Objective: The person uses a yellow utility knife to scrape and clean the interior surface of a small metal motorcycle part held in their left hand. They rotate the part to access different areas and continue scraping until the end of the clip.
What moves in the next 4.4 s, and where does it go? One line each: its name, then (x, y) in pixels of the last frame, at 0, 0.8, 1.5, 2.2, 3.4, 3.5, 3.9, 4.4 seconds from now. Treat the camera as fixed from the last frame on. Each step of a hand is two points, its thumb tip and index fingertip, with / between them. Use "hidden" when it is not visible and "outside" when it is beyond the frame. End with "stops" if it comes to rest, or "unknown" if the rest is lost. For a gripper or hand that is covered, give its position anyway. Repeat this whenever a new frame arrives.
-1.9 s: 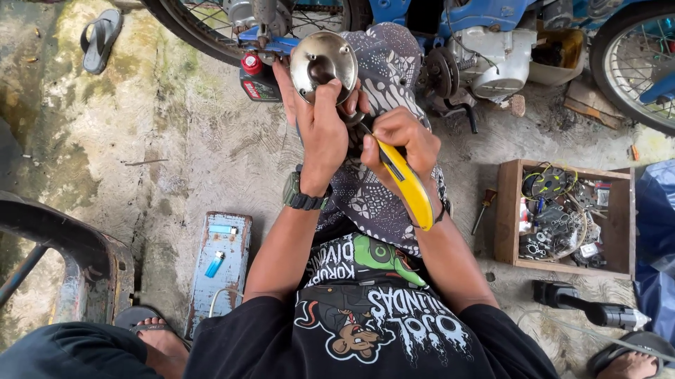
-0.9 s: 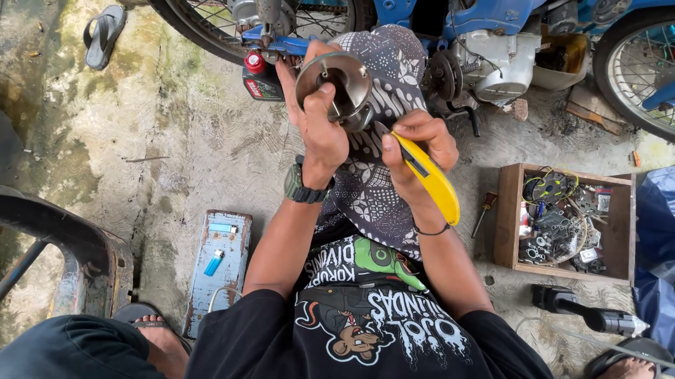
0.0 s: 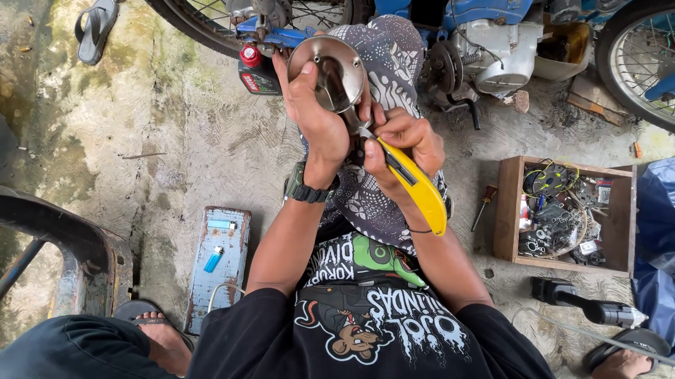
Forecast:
round chrome motorcycle part: (329, 78) (320, 83) (319, 86) (316, 89) (316, 93) stops
left hand: (310, 71)/(293, 38) (302, 70)/(353, 106) (290, 69)/(334, 51) (290, 65)/(331, 80) (291, 67)/(336, 83) (294, 65)/(334, 81) (298, 71)/(305, 44) (298, 71)/(340, 87)
right hand: (369, 143)/(389, 144) (373, 134)/(390, 143) (372, 133)/(389, 141) (375, 134)/(388, 141) (366, 135)/(383, 146) (364, 143)/(378, 152) (368, 138)/(380, 148) (359, 145)/(376, 154)

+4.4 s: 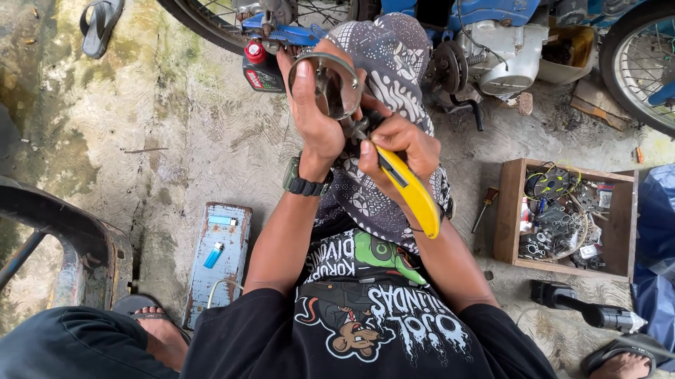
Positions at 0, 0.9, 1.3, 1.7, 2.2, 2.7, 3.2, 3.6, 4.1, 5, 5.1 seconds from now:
round chrome motorcycle part: (328, 89) (326, 88) (326, 87) (322, 86) (319, 87) (321, 93) (321, 92) (330, 87) (337, 92) (352, 112) (352, 112)
left hand: (307, 65)/(348, 83) (302, 61)/(346, 73) (302, 64)/(342, 75) (296, 62)/(335, 80) (294, 62)/(337, 78) (296, 69)/(338, 89) (297, 68)/(341, 84) (305, 65)/(342, 62) (315, 70)/(359, 80) (337, 100)/(368, 101) (336, 100)/(365, 103)

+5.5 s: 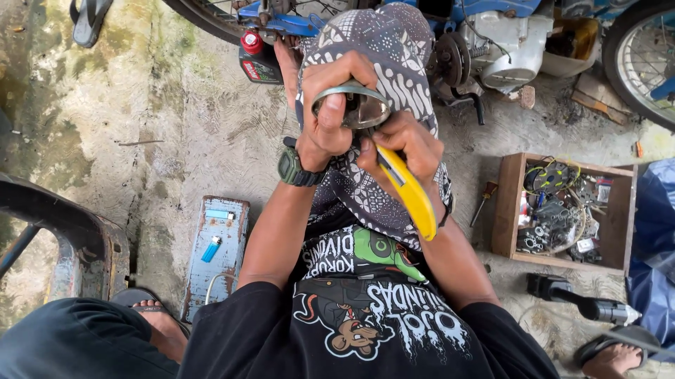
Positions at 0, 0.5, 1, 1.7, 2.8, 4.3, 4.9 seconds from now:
round chrome motorcycle part: (353, 107) (355, 109) (351, 107) (334, 95) (333, 85) (320, 83) (316, 88)
left hand: (339, 95)/(367, 97) (342, 100)/(370, 98) (333, 90)/(368, 91) (306, 69)/(353, 86) (309, 59)/(355, 71) (291, 62)/(339, 79) (284, 67)/(332, 82)
right hand: (368, 137)/(379, 149) (377, 129)/(388, 140) (376, 131)/(388, 143) (374, 137)/(385, 151) (378, 134)/(388, 150) (377, 131)/(390, 143) (377, 131)/(392, 143)

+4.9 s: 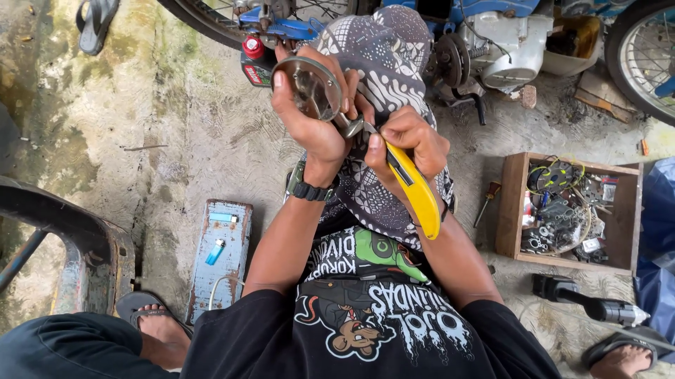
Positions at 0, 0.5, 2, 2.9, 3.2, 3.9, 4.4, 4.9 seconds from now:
round chrome motorcycle part: (313, 93) (310, 91) (305, 102) (311, 107) (315, 110) (316, 118) stops
yellow utility knife: (412, 184) (414, 180) (406, 164) (399, 167) (423, 153) (393, 156) (392, 147) (390, 149)
left hand: (281, 73)/(329, 87) (280, 76)/(331, 83) (271, 97)/(279, 42) (283, 102)/(277, 44) (291, 103)/(300, 52) (290, 109)/(324, 103) stops
right hand: (375, 134)/(390, 146) (378, 128)/(390, 140) (381, 148)/(398, 104) (417, 198)/(399, 135) (417, 148)/(431, 145) (370, 143)/(384, 145) (369, 131)/(385, 139) (366, 134)/(380, 141)

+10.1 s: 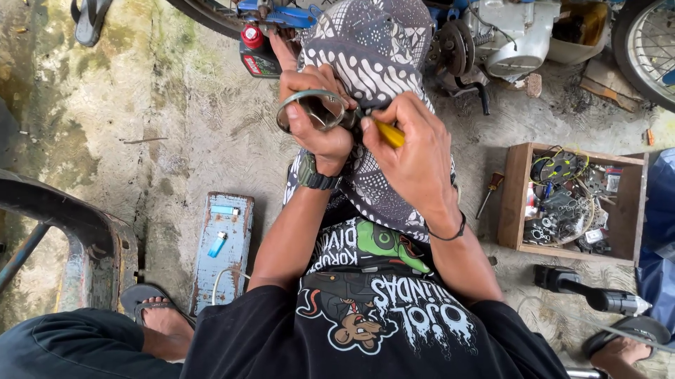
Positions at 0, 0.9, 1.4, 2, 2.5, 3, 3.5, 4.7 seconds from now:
round chrome motorcycle part: (316, 113) (316, 109) (316, 110) (317, 111) (317, 110) (314, 108) (315, 108) (300, 114)
yellow utility knife: (391, 136) (390, 140) (391, 136) (390, 136) (392, 138) (390, 138) (389, 140) (384, 150)
left hand: (293, 104)/(324, 95) (293, 99)/(324, 92) (293, 99)/(325, 92) (294, 102)/(324, 94) (294, 100)/(325, 94) (291, 96)/(322, 90) (292, 96)/(323, 91) (256, 108)/(308, 94)
right hand: (366, 118)/(385, 128) (366, 124)/(382, 132) (366, 121)/(385, 130) (366, 122)/(384, 130) (367, 122)/(382, 132) (364, 121)/(383, 131) (367, 126)/(385, 132) (362, 135)/(371, 135)

